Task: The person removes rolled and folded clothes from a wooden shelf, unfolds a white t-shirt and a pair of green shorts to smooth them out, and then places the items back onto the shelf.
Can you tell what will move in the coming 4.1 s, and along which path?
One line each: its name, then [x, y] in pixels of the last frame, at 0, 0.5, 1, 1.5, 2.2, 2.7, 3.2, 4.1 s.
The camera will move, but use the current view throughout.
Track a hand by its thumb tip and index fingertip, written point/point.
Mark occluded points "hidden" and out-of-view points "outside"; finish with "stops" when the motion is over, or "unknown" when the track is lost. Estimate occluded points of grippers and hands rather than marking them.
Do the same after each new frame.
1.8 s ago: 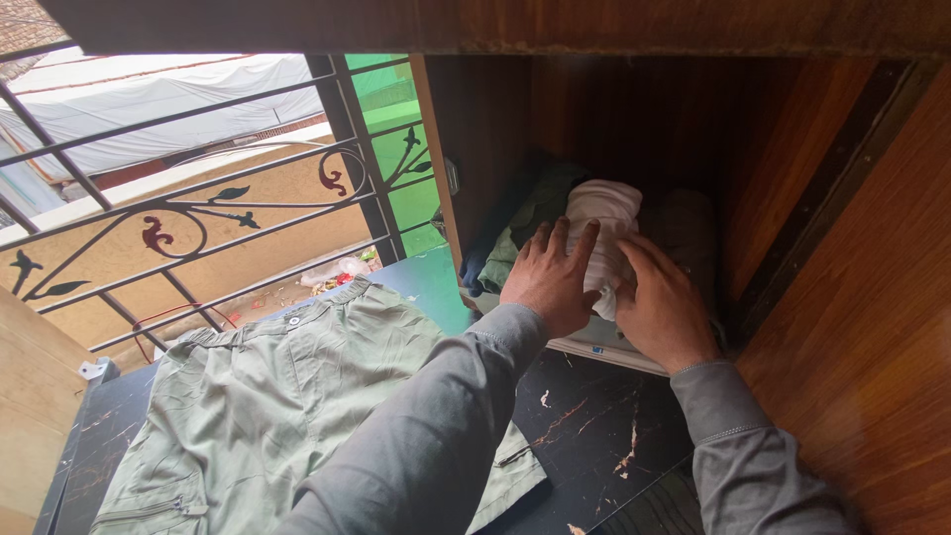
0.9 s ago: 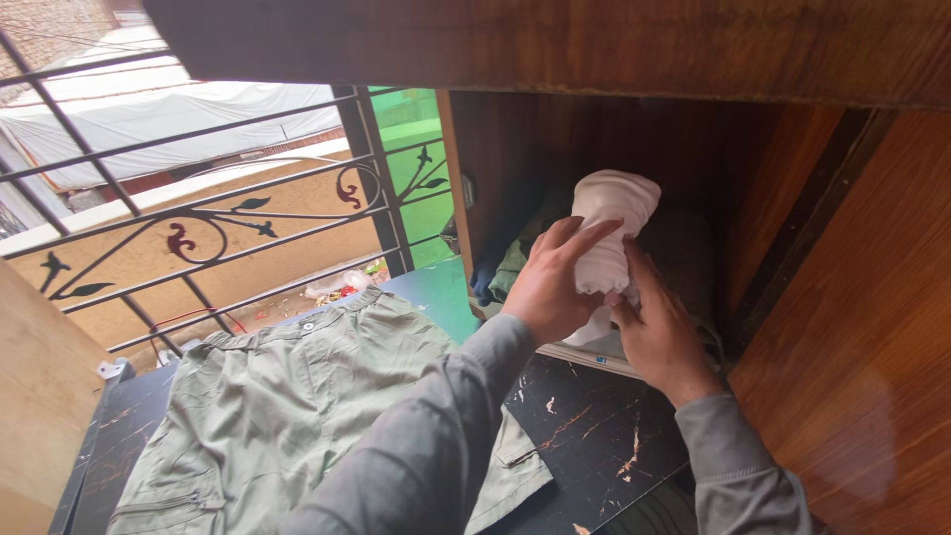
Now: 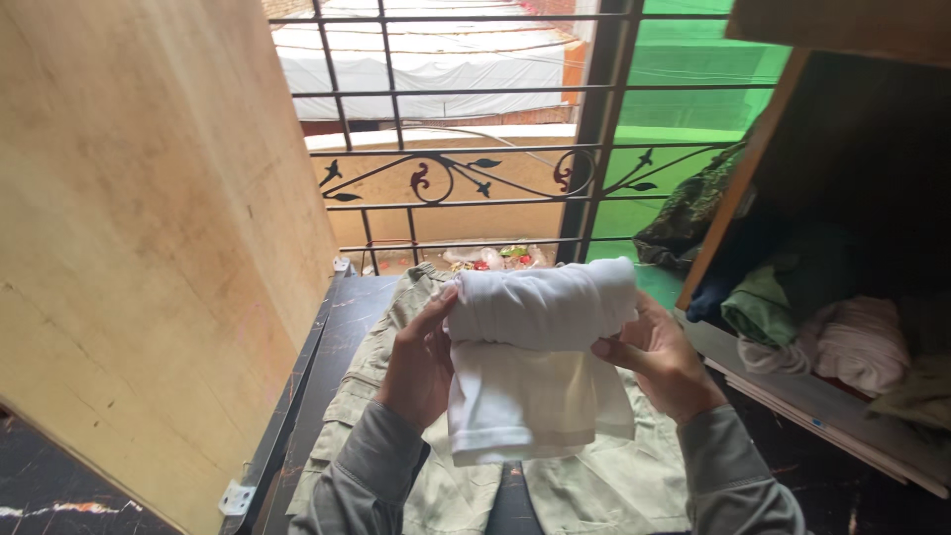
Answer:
white t-shirt: [538, 339] [491, 373] [499, 371] [501, 373] [500, 379] [501, 382] [498, 368] [502, 374]
left hand: [448, 294]/[475, 280] [460, 346]/[457, 325] [457, 342]/[462, 325] [451, 361]/[454, 332] [453, 381]/[447, 323] [452, 377]/[459, 320] [465, 354]/[451, 315] [456, 339]/[462, 318]
right hand: [592, 347]/[591, 279] [537, 364]/[538, 321] [547, 348]/[547, 316] [548, 346]/[550, 318] [542, 351]/[541, 321] [550, 381]/[544, 321] [533, 373]/[555, 302] [534, 363]/[547, 325]

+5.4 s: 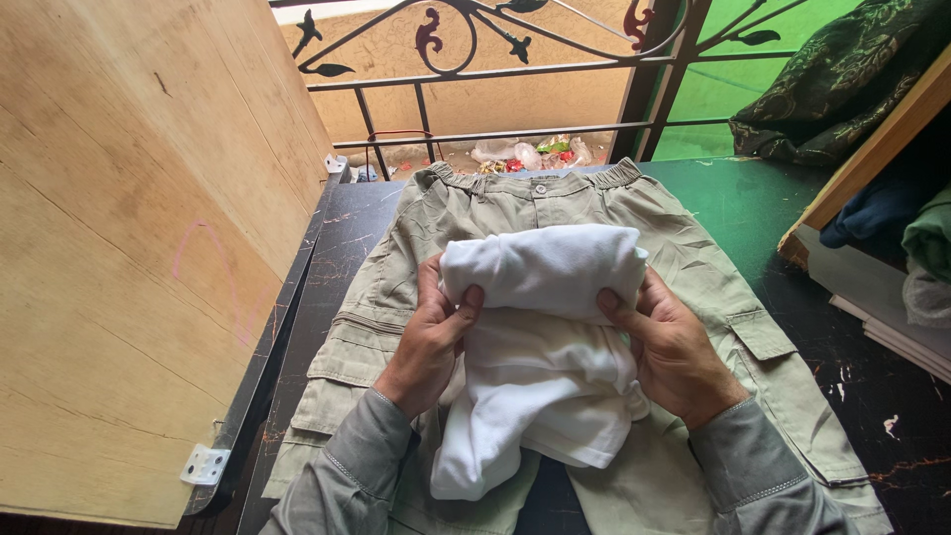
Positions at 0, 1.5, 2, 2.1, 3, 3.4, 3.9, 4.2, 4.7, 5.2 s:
white t-shirt: [539, 334] [541, 350] [541, 347] [541, 347] [539, 353] [550, 354] [551, 353] [552, 354] [540, 356] [548, 357]
left hand: [474, 289]/[463, 254] [492, 326]/[484, 261] [490, 297]/[485, 268] [485, 291]/[485, 269] [471, 289]/[468, 252] [500, 319]/[493, 271] [513, 327]/[485, 254] [510, 332]/[482, 249] [471, 283]/[470, 262] [452, 274]/[499, 276]
right hand: [607, 296]/[595, 260] [594, 317]/[605, 264] [613, 301]/[609, 258] [613, 300]/[611, 251] [570, 341]/[582, 261] [609, 302]/[600, 275] [623, 297]/[609, 280] [625, 290]/[609, 267] [601, 342]/[599, 244] [619, 294]/[602, 272]

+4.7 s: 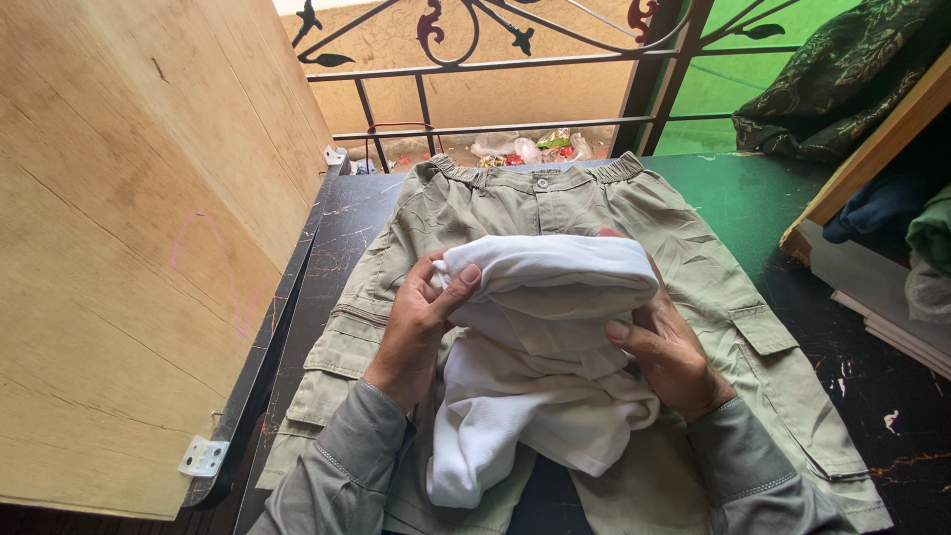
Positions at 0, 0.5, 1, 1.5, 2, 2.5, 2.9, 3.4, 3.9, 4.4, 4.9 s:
white t-shirt: [544, 349] [552, 350] [555, 345] [560, 338] [588, 352] [559, 326] [549, 340] [548, 346] [539, 353] [572, 391] [543, 338]
left hand: [474, 274]/[473, 253] [456, 265]/[503, 268] [489, 301]/[500, 266] [545, 328]/[498, 243] [563, 381]/[592, 312] [417, 248]/[430, 232] [336, 257]/[286, 227] [476, 292]/[463, 258] [399, 301]/[394, 276] [223, 242]/[223, 217] unknown
right hand: [606, 336]/[605, 237] [625, 288]/[607, 265] [648, 271]/[609, 273] [638, 288]/[624, 303] [614, 311]/[588, 293] [780, 287]/[741, 259] [734, 256]/[812, 231] [645, 276]/[650, 242] [647, 298]/[654, 275] [931, 236]/outside outside

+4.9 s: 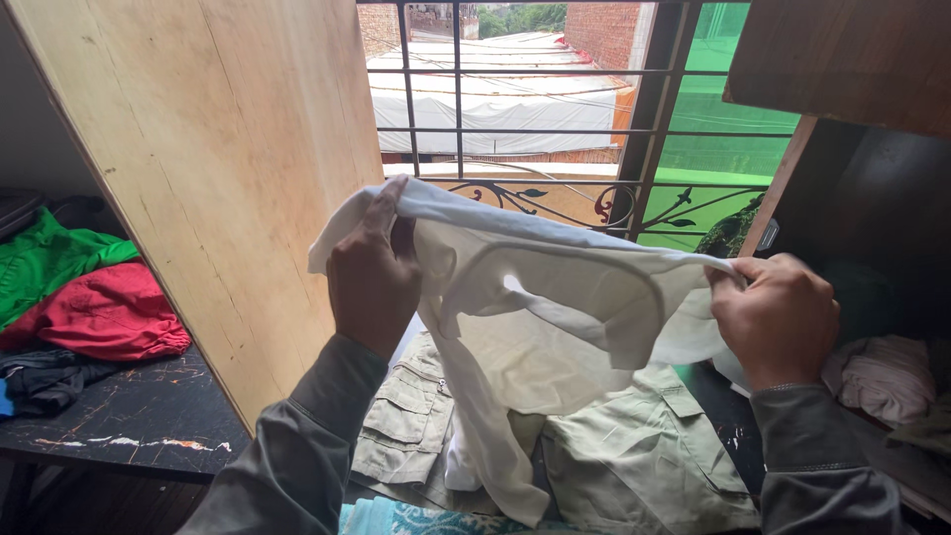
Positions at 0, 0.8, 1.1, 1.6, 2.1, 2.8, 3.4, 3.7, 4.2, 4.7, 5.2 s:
white t-shirt: [528, 320] [564, 264] [581, 254] [577, 304] [535, 346] [520, 362] [519, 362] [520, 362] [518, 368] [516, 368] [513, 375]
left hand: [409, 219]/[402, 181] [464, 223]/[377, 135] [472, 223]/[352, 134] [455, 247]/[361, 156] [474, 298]/[434, 249] [494, 351]/[468, 316] stops
right hand: [720, 272]/[734, 265] [685, 259]/[790, 188] [738, 265]/[896, 221] [731, 251]/[876, 153] [572, 297]/[607, 248] [573, 350]/[576, 322] [565, 356]/[546, 313] [563, 357]/[539, 318] [557, 367]/[537, 358] [547, 369]/[537, 370] [537, 362]/[544, 325]

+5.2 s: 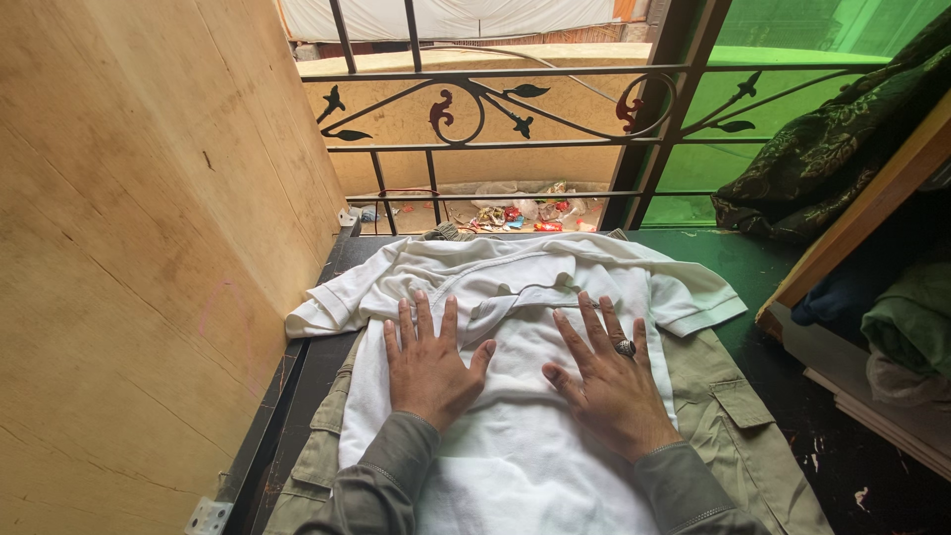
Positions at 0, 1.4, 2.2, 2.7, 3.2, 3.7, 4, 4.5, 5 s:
left hand: [489, 346]/[447, 297] [488, 349]/[448, 297] [491, 356]/[455, 304] [490, 357]/[454, 305] [491, 354]/[455, 303] [494, 354]/[457, 304] [490, 348]/[452, 294] [525, 348]/[493, 295] [747, 342]/[719, 264]
right hand: [546, 371]/[556, 314] [538, 375]/[556, 319] [545, 378]/[564, 330] [541, 378]/[560, 332] [545, 374]/[562, 330] [549, 375]/[566, 328] [554, 375]/[571, 333] [609, 374]/[621, 333] [878, 333]/[875, 299]

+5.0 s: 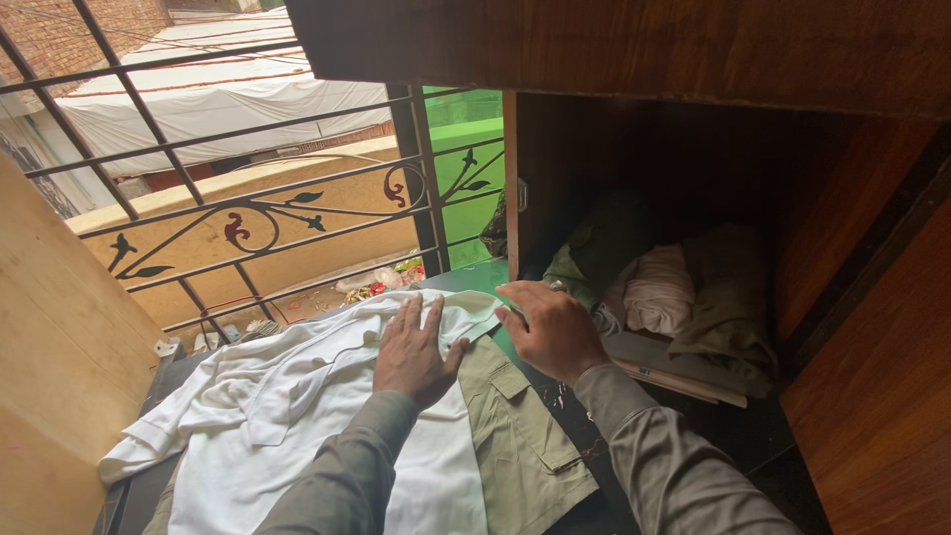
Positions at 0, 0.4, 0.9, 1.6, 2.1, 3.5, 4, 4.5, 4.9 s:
green shorts: [591, 256] [591, 256] [603, 243] [617, 279] [448, 390] [376, 433] [394, 437] stops
left hand: [467, 341]/[438, 294] [587, 319]/[550, 241] [586, 298]/[580, 252] [537, 331]/[520, 307] [274, 378]/[250, 300] [237, 398]/[268, 399] [263, 396]/[275, 417] [294, 433]/[271, 376] [306, 438]/[272, 372]
right hand: [500, 310]/[500, 290] [620, 256]/[608, 246] [625, 275]/[623, 251] [636, 335]/[643, 299] [545, 295]/[504, 273] [381, 416]/[399, 333] [409, 375]/[411, 354] [422, 358]/[422, 354] [419, 357]/[414, 351]

